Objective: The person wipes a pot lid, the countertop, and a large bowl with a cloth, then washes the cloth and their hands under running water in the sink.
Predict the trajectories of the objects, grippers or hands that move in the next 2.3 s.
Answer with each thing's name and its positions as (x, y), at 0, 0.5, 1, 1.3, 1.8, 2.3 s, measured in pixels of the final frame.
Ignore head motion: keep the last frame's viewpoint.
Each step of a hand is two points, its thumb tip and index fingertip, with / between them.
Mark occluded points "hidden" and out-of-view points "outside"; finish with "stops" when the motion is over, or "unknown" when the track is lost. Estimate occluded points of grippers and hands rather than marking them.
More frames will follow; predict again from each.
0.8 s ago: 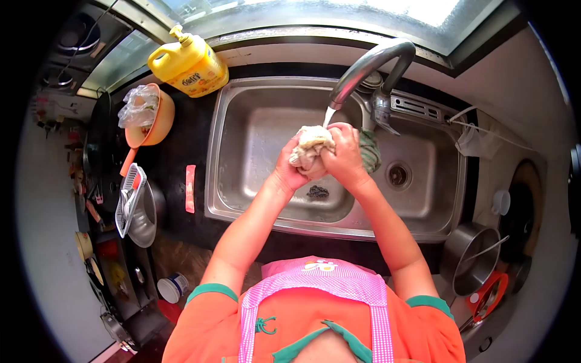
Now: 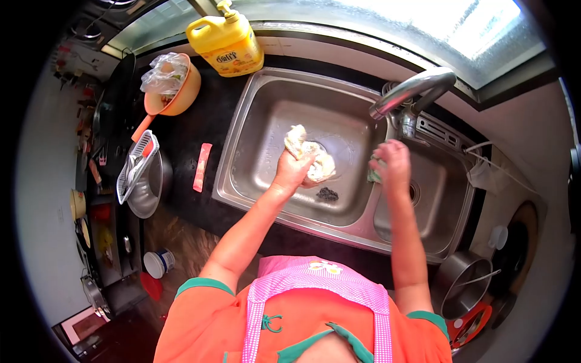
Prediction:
cream dishcloth: (310, 156) (315, 146) (328, 150) (327, 160) (325, 174) (219, 230)
left hand: (312, 156)/(311, 143) (327, 146)/(311, 140) (334, 157)/(329, 152) (339, 143)/(332, 143) (307, 161)/(310, 167) (221, 233)/(222, 231)
right hand: (390, 145)/(388, 141) (324, 135)/(319, 140) (326, 131)/(321, 134) (327, 130)/(324, 132) (334, 155)/(333, 157) (218, 243)/(221, 227)

